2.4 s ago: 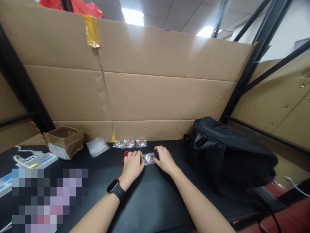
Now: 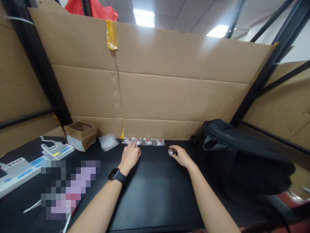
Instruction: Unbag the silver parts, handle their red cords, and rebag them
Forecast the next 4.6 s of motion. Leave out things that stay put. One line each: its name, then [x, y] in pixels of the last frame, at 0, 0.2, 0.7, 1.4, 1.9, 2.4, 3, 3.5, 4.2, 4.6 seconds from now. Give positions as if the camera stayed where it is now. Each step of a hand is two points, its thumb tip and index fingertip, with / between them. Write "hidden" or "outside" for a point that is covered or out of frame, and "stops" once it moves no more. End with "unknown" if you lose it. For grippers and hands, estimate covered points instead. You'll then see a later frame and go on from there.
round silver disc: [171, 151] [171, 151] [171, 150] [155, 152] [155, 153] [154, 152] [157, 159] [157, 160] [158, 157] [158, 157]
short red cord: hidden hidden [148, 150] [151, 152] [153, 153] [154, 151] [157, 157] [156, 157] [158, 155] [158, 155]
left hand: [140, 153]/[140, 155] [140, 152]/[140, 154] [149, 150]/[150, 149] [153, 152]/[154, 152] [154, 153]/[154, 154] [155, 153]/[156, 154] [157, 160]/[157, 158] [157, 158]/[157, 160] [133, 158]/[134, 155] [137, 154]/[136, 156]
right hand: [173, 155]/[169, 149] [173, 155]/[169, 148] [172, 153]/[169, 147] [155, 159]/[156, 148] [156, 159]/[157, 154] [157, 154]/[156, 154] [160, 155]/[157, 156] [159, 156]/[158, 156] [171, 154]/[170, 148] [173, 155]/[171, 150]

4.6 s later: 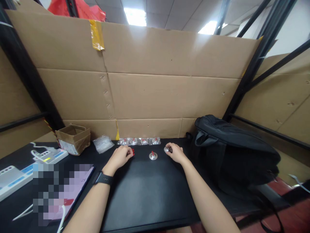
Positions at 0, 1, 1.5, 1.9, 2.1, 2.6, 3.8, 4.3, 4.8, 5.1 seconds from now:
round silver disc: [167, 150] [166, 151] [154, 146] [147, 150] [147, 150] [147, 151] [149, 153] [149, 153] [149, 154] [149, 157]
short red cord: [133, 152] [144, 151] [146, 150] [145, 149] [145, 150] [147, 151] [148, 152] [148, 152] [148, 153] [150, 151]
left hand: [132, 154]/[132, 156] [144, 152]/[144, 153] [145, 151]/[146, 151] [147, 151]/[148, 152] [147, 151]/[147, 151] [147, 151]/[148, 151] [148, 153]/[150, 153] [150, 154]/[148, 152] [148, 154]/[146, 147] [148, 152]/[149, 150]
right hand: [168, 153]/[166, 148] [170, 154]/[164, 151] [156, 151]/[154, 144] [149, 156]/[149, 147] [149, 156]/[149, 148] [149, 157]/[148, 149] [150, 156]/[151, 151] [150, 156]/[151, 152] [151, 155]/[150, 154] [153, 154]/[152, 155]

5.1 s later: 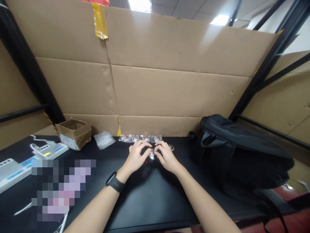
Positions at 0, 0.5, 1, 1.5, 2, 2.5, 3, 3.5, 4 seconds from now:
round silver disc: [152, 155] [162, 150] [160, 154] stops
short red cord: [153, 150] [164, 148] [162, 151] [163, 152] [163, 152] [163, 152] [163, 152] [163, 152] hidden
short red cord: [147, 159] [147, 158] [141, 157] [136, 156] [130, 156] stops
small clear plastic bag: hidden hidden hidden hidden hidden [107, 138] [106, 138] [152, 157] [163, 177]
small clear plastic bag: hidden hidden hidden hidden hidden hidden hidden [152, 158] [163, 178]
left hand: [150, 150]/[152, 148] [150, 159]/[148, 157] [141, 159]/[143, 158] [136, 152]/[137, 153] [112, 146]/[114, 138] [111, 144]/[110, 140] [107, 140]/[107, 142] [152, 162]/[153, 163] [155, 155]/[158, 154]
right hand: [156, 152]/[155, 153] [166, 146]/[165, 147] [163, 149]/[163, 150] [169, 152]/[166, 147] [169, 152]/[166, 147] [169, 152]/[166, 147] [168, 152]/[166, 147] [164, 153]/[164, 152] [163, 152]/[162, 152]

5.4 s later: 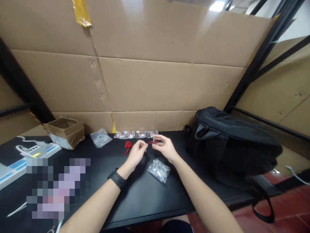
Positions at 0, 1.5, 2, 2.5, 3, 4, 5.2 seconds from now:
round silver disc: [154, 140] [159, 157] [157, 158] [155, 152] [153, 152] [148, 147] hidden
round silver disc: [155, 140] [161, 157] [159, 158] [156, 152] [154, 152] [149, 147] hidden
small clear plastic bag: [159, 170] [150, 150] [149, 149] [147, 147] [148, 147] [149, 148] [145, 150]
small clear plastic bag: [159, 172] hidden hidden hidden hidden hidden [146, 157]
left hand: [148, 144]/[148, 146] [152, 158]/[152, 159] [150, 153]/[149, 159] [149, 155]/[151, 153] [149, 154]/[154, 151] [150, 155]/[148, 142] [139, 156]/[146, 148]
right hand: [153, 146]/[153, 136] [162, 164]/[157, 159] [159, 166]/[157, 160] [153, 158]/[156, 152] [156, 154]/[156, 151] [153, 150]/[154, 145] [151, 150]/[151, 150]

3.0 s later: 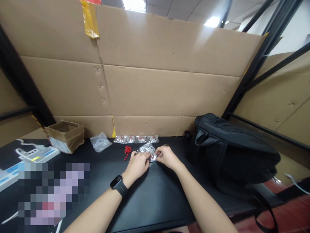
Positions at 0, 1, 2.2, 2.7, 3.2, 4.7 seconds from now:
round silver disc: [153, 157] [148, 153] hidden hidden hidden hidden
round silver disc: [154, 157] [149, 153] hidden hidden hidden hidden
small clear plastic bag: [148, 152] [148, 153] [145, 156] [147, 154] [149, 152] [165, 136]
left hand: [148, 160]/[153, 156] [149, 161]/[148, 147] [138, 161]/[145, 154] [142, 165]/[147, 152] [143, 152]/[142, 145] [149, 160]/[149, 159]
right hand: [156, 160]/[156, 157] [152, 155]/[154, 151] [151, 156]/[150, 156] [153, 151]/[153, 153] [156, 154]/[155, 156] [166, 139]/[166, 137]

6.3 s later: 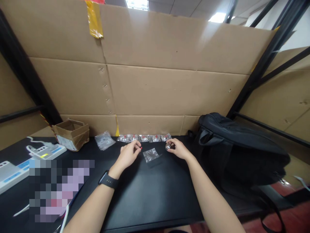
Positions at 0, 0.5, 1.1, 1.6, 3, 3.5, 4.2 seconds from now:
round silver disc: [169, 146] [158, 146] [153, 149] [152, 150] [151, 154] [148, 150] [143, 149]
short red cord: [141, 148] [147, 149] [151, 149] [148, 150] [151, 152] [151, 151] [142, 147]
left hand: [140, 149]/[142, 146] [147, 148]/[147, 148] [150, 150]/[151, 149] [150, 150]/[150, 150] [148, 145]/[150, 143] [150, 151]/[151, 150] [143, 146]/[144, 146]
right hand: [169, 151]/[166, 143] [159, 152]/[158, 142] [153, 155]/[153, 144] [150, 156]/[151, 145] [156, 149]/[154, 150] [156, 148]/[154, 148] [171, 153]/[169, 144]

